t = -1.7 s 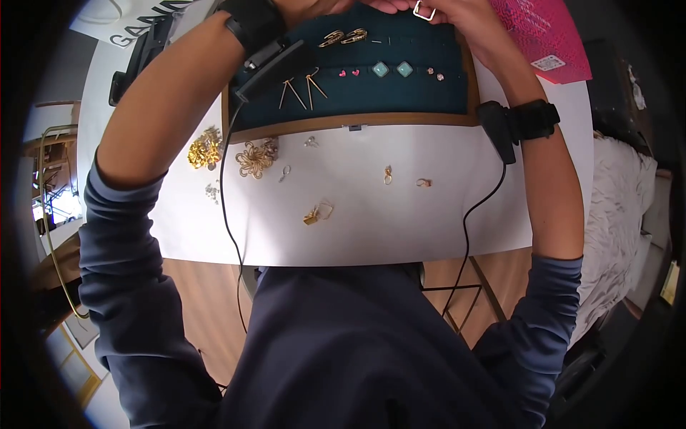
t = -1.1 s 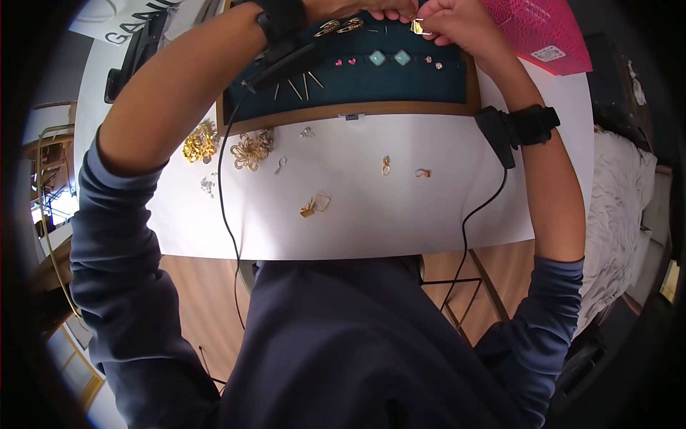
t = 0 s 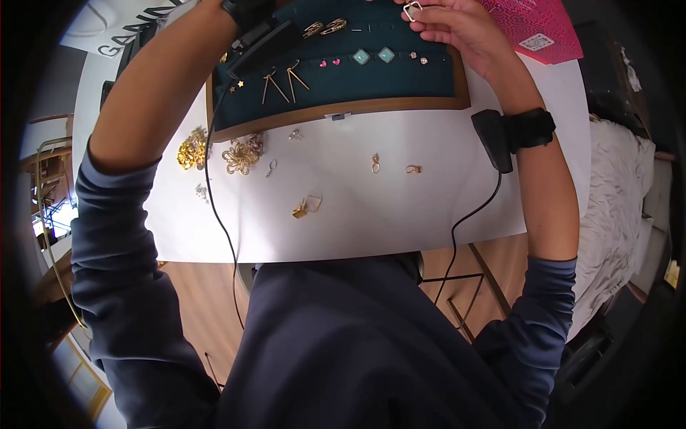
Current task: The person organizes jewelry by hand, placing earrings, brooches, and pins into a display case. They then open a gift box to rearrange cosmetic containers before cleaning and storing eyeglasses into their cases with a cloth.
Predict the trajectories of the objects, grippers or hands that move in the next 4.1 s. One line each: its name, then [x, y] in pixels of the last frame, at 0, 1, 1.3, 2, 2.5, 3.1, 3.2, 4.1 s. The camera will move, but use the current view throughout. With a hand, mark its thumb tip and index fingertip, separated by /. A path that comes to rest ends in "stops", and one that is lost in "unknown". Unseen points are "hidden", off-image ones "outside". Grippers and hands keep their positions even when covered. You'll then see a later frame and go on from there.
gold square drop earring: [413, 11] [401, 30] [401, 28] [400, 30] [392, 45] stops
left hand: outside [398, 10]/[399, 9] [400, 13]/[401, 12] [389, 18]/[390, 17] [392, 20]/[392, 19] [401, 18]/[401, 18] [405, 18]/[404, 18] unknown
right hand: [414, 12]/[410, 10] [404, 29]/[411, 30] [405, 24]/[409, 23] [405, 25]/[408, 23] [406, 41]/[411, 36] [409, 33]/[411, 25] [412, 28]/[412, 22] unknown

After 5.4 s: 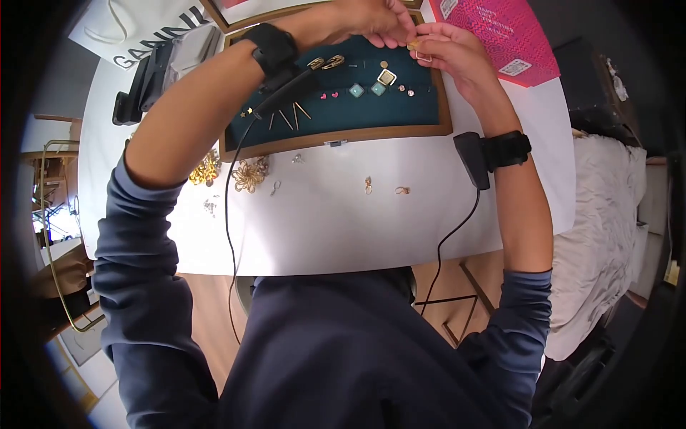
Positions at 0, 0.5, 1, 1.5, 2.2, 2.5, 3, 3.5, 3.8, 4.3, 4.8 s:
gold square drop earring: [417, 48] [410, 51] [423, 43] [419, 52] [412, 62] [405, 63] [406, 67] [403, 68] [403, 69] [414, 37] [419, 42]
left hand: [403, 34]/[410, 39] [409, 35]/[411, 37] [404, 35]/[408, 38] [409, 37]/[410, 38] [408, 42]/[410, 45] [407, 46]/[408, 48] [400, 49]/[402, 52] [392, 50]/[395, 54] [388, 51]/[391, 56] [415, 24]/[421, 29] [416, 24]/[420, 28]
right hand: [417, 39]/[413, 32] [410, 40]/[406, 42] [424, 40]/[416, 40] [420, 46]/[413, 40] [413, 54]/[410, 52] [403, 60]/[405, 58] [408, 63]/[412, 60] [406, 69]/[404, 54] [409, 69]/[408, 59] [415, 36]/[411, 33] [425, 40]/[413, 40]

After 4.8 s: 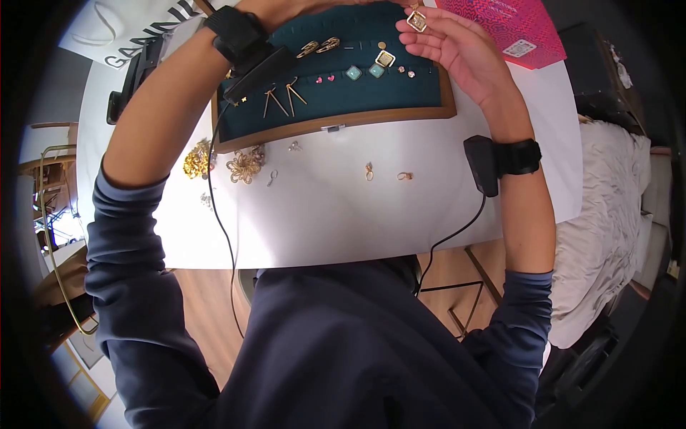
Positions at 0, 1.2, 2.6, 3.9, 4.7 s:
gold square drop earring: [385, 59] [385, 59] [384, 58] [384, 53] [391, 23]
gold square drop earring: [417, 20] hidden [401, 55] stops

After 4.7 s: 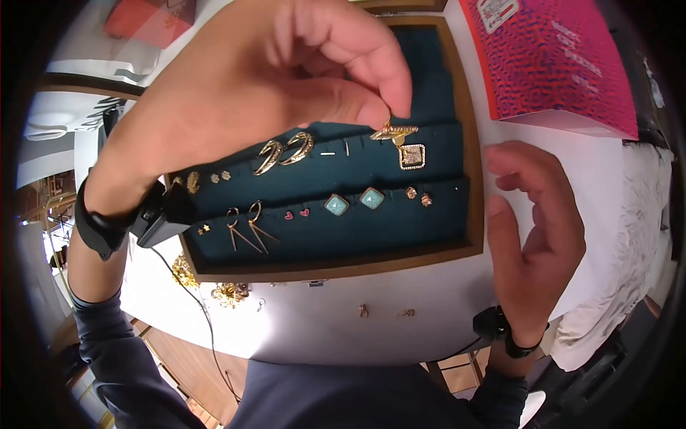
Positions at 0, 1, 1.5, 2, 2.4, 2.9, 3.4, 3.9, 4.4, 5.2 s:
gold square drop earring: [393, 133] [435, 78] [401, 104] [395, 122] [390, 145] [387, 147] [386, 163] [405, 162] stops
left hand: [380, 121]/[384, 112] [425, 110]/[427, 107] [383, 124]/[378, 117] [375, 136]/[377, 134] [382, 165]/[377, 166] [384, 149]/[375, 142] [385, 154]/[372, 148] [397, 178]/[378, 172] [329, 248]/[297, 229] [249, 358]/[242, 360]
right hand: [498, 207]/[495, 155] [456, 130]/[443, 119] [398, 128]/[400, 133] [396, 145]/[399, 146] [402, 170]/[402, 168] [469, 170]/[445, 150] [463, 179]/[440, 155] [519, 267]/[506, 251] [431, 326]/[432, 324] [284, 326]/[261, 310]

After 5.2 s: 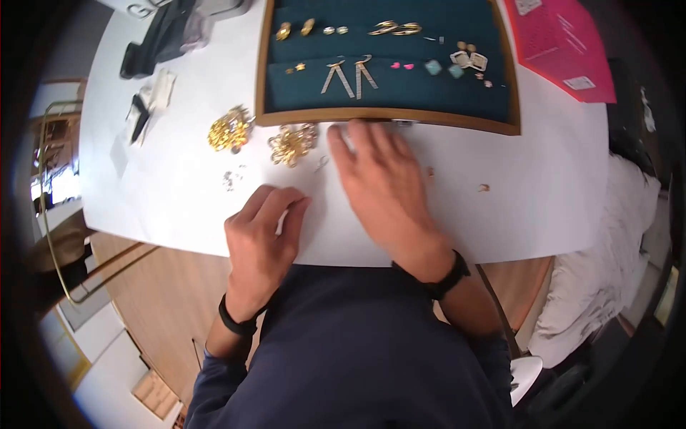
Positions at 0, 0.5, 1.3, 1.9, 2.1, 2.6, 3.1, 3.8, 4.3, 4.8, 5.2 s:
small silver stud earring: hidden hidden [482, 51] [475, 45] [475, 45] [481, 47] [484, 35] [482, 43] [481, 48] stops
left hand: [303, 200]/[298, 195] [331, 197]/[337, 183] [311, 168]/[328, 152] [280, 172]/[290, 157] [279, 171]/[288, 158] [281, 172]/[288, 160] [281, 177]/[289, 163] [282, 186]/[291, 169] [284, 183]/[292, 170] [283, 187]/[290, 171] [314, 181]/[320, 170]
right hand: [354, 161]/[342, 134] [369, 167]/[364, 156] [488, 48]/[486, 48] [481, 42]/[480, 43] [480, 43]/[479, 44] [489, 51]/[483, 45] [494, 41]/[488, 37] [487, 43]/[473, 28] [488, 51]/[487, 42] stops

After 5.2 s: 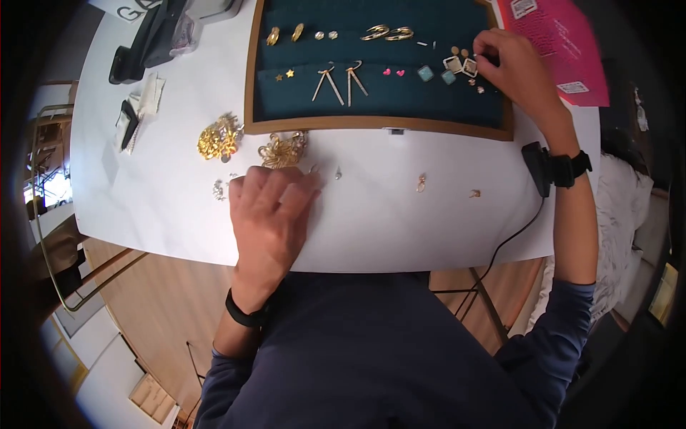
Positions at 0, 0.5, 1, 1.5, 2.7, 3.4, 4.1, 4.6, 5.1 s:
small silver stud earring: [339, 173] [364, 193] hidden hidden hidden [484, 59] stops
left hand: [307, 191]/[313, 179] [341, 203]/[363, 190] [493, 41]/[489, 45] [482, 50]/[480, 55] [472, 53]/[467, 49] [450, 53]/[453, 35] [428, 42]/[423, 35] [424, 48]/[424, 42] [418, 43]/[424, 40]
right hand: [481, 55]/[483, 49] [551, 112]/[544, 102] [539, 122]/[534, 114] [540, 122]/[533, 113] [537, 84]/[531, 75] stops

